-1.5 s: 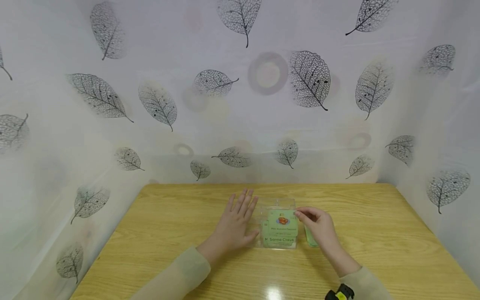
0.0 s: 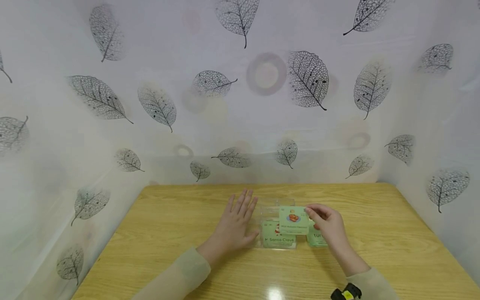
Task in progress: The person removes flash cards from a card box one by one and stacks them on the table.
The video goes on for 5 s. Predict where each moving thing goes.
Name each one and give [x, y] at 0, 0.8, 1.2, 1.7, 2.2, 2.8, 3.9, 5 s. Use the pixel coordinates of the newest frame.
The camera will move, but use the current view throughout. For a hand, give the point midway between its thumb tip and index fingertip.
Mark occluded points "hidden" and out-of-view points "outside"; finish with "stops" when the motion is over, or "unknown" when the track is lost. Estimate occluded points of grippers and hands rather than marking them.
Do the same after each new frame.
green Mid-Autumn Festival flash card: [293, 221] [301, 221] [304, 221] [309, 220] [313, 222] [316, 224] [321, 228] [322, 230]
right hand: [306, 208] [313, 208] [317, 208] [322, 208] [326, 209] [329, 212] [333, 216] [334, 218]

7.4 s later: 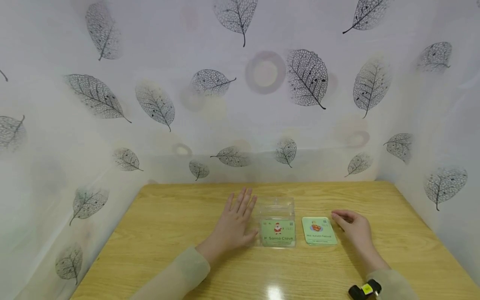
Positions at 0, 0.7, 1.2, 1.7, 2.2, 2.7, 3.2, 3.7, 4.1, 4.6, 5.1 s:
right hand: [334, 214] [333, 215] [330, 215] [326, 216] [321, 216] [315, 218] [311, 220] [304, 223] [301, 224] [298, 224] [296, 225]

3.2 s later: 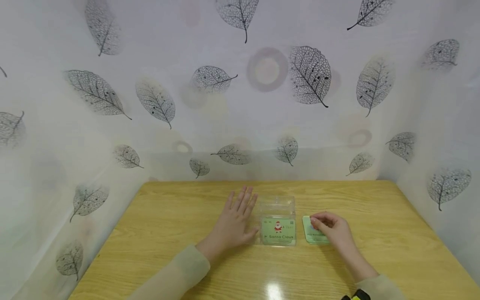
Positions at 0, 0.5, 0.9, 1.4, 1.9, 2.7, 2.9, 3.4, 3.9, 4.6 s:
right hand: [311, 219] [305, 222] [301, 223] [299, 223] [297, 224] [293, 222] stops

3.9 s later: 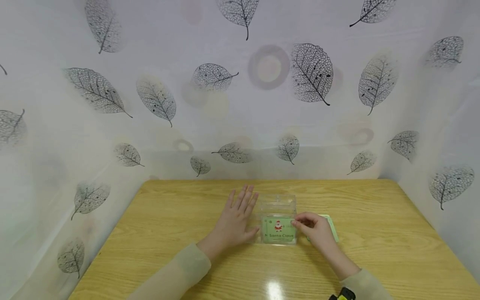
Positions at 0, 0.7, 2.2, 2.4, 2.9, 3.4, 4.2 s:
green Santa Claus flash card: [279, 229] [280, 229] [283, 223] [285, 223] [289, 224] [292, 224] [299, 223]
right hand: [292, 221] [294, 220] [297, 214] [298, 214] [301, 213] [304, 213] [311, 211]

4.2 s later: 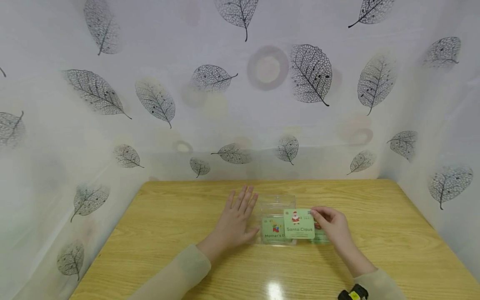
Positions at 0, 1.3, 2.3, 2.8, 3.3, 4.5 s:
green Santa Claus flash card: [299, 223] [311, 225] [315, 225] [318, 226] [319, 226] [321, 228]
right hand: [311, 212] [323, 211] [327, 213] [329, 214] [331, 215] [333, 216]

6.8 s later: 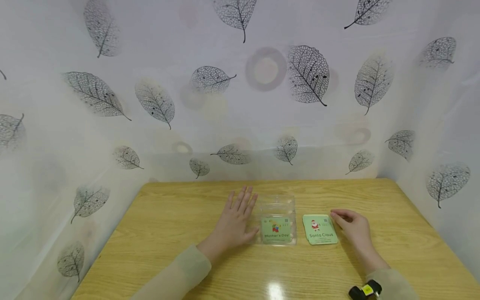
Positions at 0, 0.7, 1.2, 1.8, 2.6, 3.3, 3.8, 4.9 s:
right hand: [333, 213] [328, 215] [324, 215] [315, 216] [305, 220] [300, 222] [296, 223] [293, 223]

